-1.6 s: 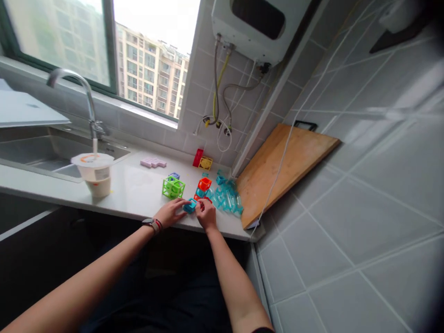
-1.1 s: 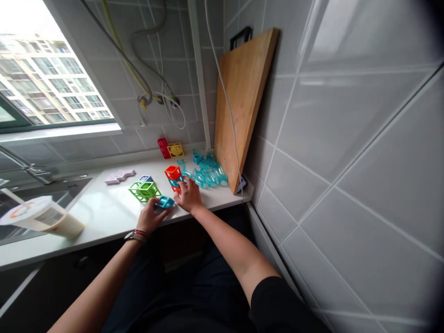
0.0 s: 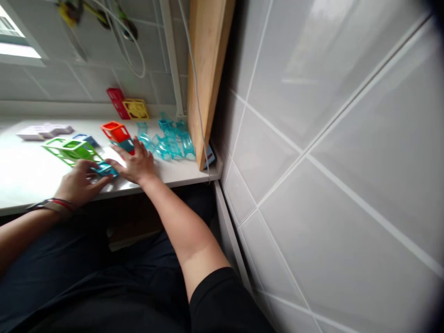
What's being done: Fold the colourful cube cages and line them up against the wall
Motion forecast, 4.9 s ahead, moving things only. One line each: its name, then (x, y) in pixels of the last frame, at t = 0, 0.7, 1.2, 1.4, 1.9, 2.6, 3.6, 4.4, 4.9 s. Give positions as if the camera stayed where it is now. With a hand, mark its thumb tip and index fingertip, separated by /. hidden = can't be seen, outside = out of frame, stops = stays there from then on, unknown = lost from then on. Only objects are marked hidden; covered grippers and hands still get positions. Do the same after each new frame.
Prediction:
teal cube cage: (104, 170) (97, 157) (104, 156) (96, 154) (87, 153) (76, 195) hidden hidden hidden
orange single cube cage: (116, 132) (118, 135) (116, 133) (105, 134) (92, 128) (88, 174) stops
left hand: (113, 179)/(100, 170) (111, 144)/(94, 134) (122, 140)/(112, 139) (113, 140)/(105, 143) (97, 135)/(89, 134) (93, 177)/(84, 168) (100, 148)/(99, 142) (112, 155)/(115, 153) (112, 154)/(114, 153)
right hand: (109, 162)/(114, 145) (119, 167)/(120, 153) (119, 170)/(119, 156) (119, 169)/(117, 156) (120, 170)/(115, 155) (122, 171)/(116, 156) (125, 168)/(114, 156) (126, 169)/(118, 162) (125, 169)/(117, 162)

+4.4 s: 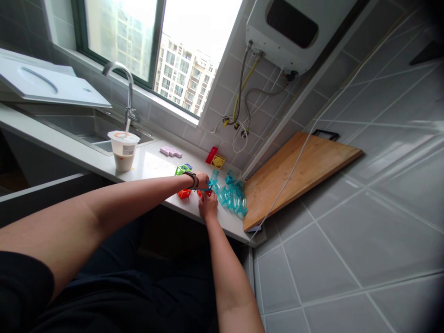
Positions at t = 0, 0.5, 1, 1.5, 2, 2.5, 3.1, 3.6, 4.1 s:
teal cube cage: hidden hidden hidden (186, 182) (143, 263) (150, 247) (174, 228) (173, 211) (173, 225)
teal cube cage: (210, 185) (208, 186) (213, 173) (204, 172) (175, 242) (174, 235) (181, 218) (176, 211) (176, 228)
left hand: (208, 190)/(207, 187) (208, 189)/(206, 187) (213, 178)/(211, 176) (196, 169)/(198, 178) (161, 232)/(167, 240) (161, 226)/(163, 236) (173, 223)/(181, 215) (176, 226)/(175, 204) (170, 241)/(180, 216)
right hand: (203, 199)/(201, 192) (203, 199)/(201, 191) (201, 199)/(200, 189) (199, 197)/(205, 186) (184, 226)/(173, 223) (176, 239)/(180, 218) (188, 232)/(196, 209) (191, 231)/(198, 205) (182, 246)/(191, 218)

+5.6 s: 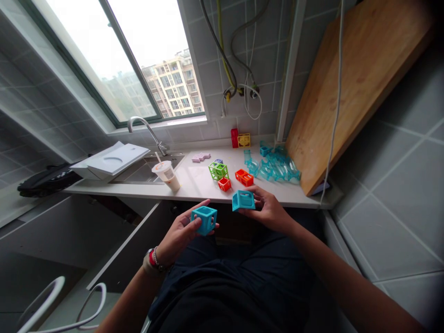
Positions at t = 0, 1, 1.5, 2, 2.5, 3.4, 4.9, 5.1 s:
teal cube cage: (204, 220) (210, 230) (213, 235) (214, 236) (216, 228) (214, 230) (208, 238) (208, 241)
teal cube cage: (243, 201) (234, 223) (232, 228) (232, 230) (233, 223) (232, 231) (229, 233) (230, 235)
left hand: (202, 218)/(208, 201) (211, 218)/(224, 222) (215, 219)/(228, 232) (215, 220)/(229, 232) (213, 217)/(225, 217) (225, 237)/(224, 221) (219, 249)/(218, 227) (219, 253)/(218, 229)
right hand: (240, 212)/(241, 196) (236, 233)/(226, 216) (233, 242)/(224, 221) (232, 244)/(223, 223) (234, 236)/(225, 217) (228, 247)/(222, 223) (228, 247)/(227, 226) (229, 249)/(228, 228)

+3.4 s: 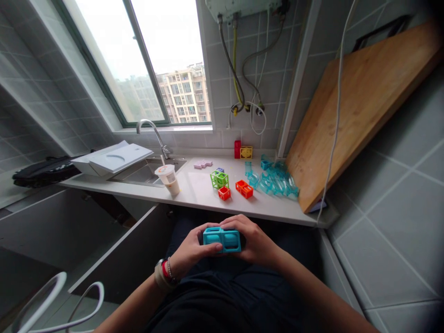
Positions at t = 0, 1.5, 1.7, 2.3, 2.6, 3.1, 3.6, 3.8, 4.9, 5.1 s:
teal cube cage: (213, 239) (207, 246) (207, 249) (207, 254) (205, 256) (206, 252) (211, 234) (217, 230) (226, 154) (228, 154)
teal cube cage: (231, 240) (228, 243) (229, 245) (230, 250) (228, 253) (227, 250) (229, 231) (232, 225) (227, 147) (229, 148)
left hand: (224, 246)/(223, 230) (218, 258)/(218, 236) (217, 262)/(218, 237) (218, 270)/(219, 243) (218, 271)/(218, 243) (219, 266)/(219, 241) (218, 247)/(217, 226) (217, 243)/(220, 229) (212, 171)/(215, 171) (209, 169)/(212, 169)
right hand: (226, 257)/(222, 232) (226, 257)/(227, 235) (227, 259)/(228, 237) (227, 267)/(224, 246) (226, 271)/(223, 248) (227, 263)/(221, 243) (229, 244)/(228, 219) (231, 235)/(233, 215) (227, 151)/(226, 146) (228, 152)/(228, 146)

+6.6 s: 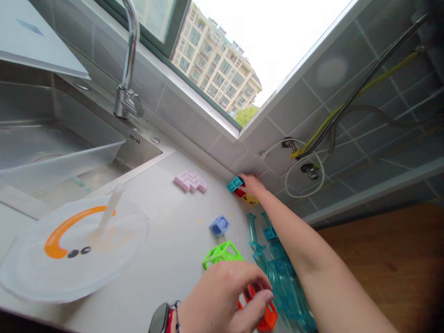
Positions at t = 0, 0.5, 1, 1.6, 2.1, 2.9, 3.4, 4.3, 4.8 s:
left hand: (264, 299)/(274, 303) (261, 301)/(271, 302) (261, 302)/(270, 302) (258, 298)/(267, 299) (255, 294)/(264, 296) (256, 294)/(263, 299) (245, 266)/(243, 259) (257, 305)/(240, 314) (257, 306)/(242, 316)
right hand: (241, 187)/(239, 177) (240, 184)/(242, 180) (242, 189)/(242, 180) (245, 189)/(242, 180) (244, 190)/(243, 180) (246, 186)/(247, 173) (269, 221)/(264, 209) (283, 235)/(279, 223) (269, 234)/(275, 227)

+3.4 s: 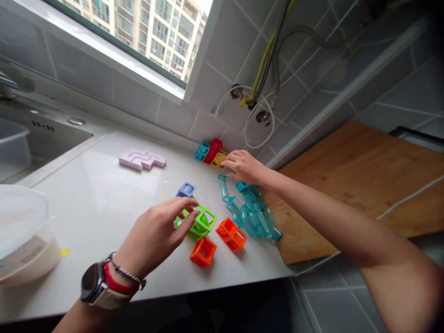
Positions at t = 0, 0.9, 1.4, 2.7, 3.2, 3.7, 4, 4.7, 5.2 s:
teal cube cage: (242, 187) (242, 187) (241, 186) (239, 177) (229, 169) (228, 173) (231, 168) (207, 137) (208, 142)
left hand: (196, 214)/(197, 210) (211, 237)/(200, 249) (212, 238)/(203, 250) (208, 233)/(201, 243) (205, 233)/(197, 243) (205, 232)/(199, 242) (205, 233)/(198, 243) (198, 226)/(193, 237) (196, 224)/(191, 235)
right hand: (229, 175)/(222, 166) (248, 184)/(244, 176) (239, 188)/(244, 180) (238, 177)/(243, 173) (229, 167)/(231, 171) (228, 174)/(232, 174) (232, 169)/(234, 167) (209, 140)/(208, 137) (209, 146)/(208, 141)

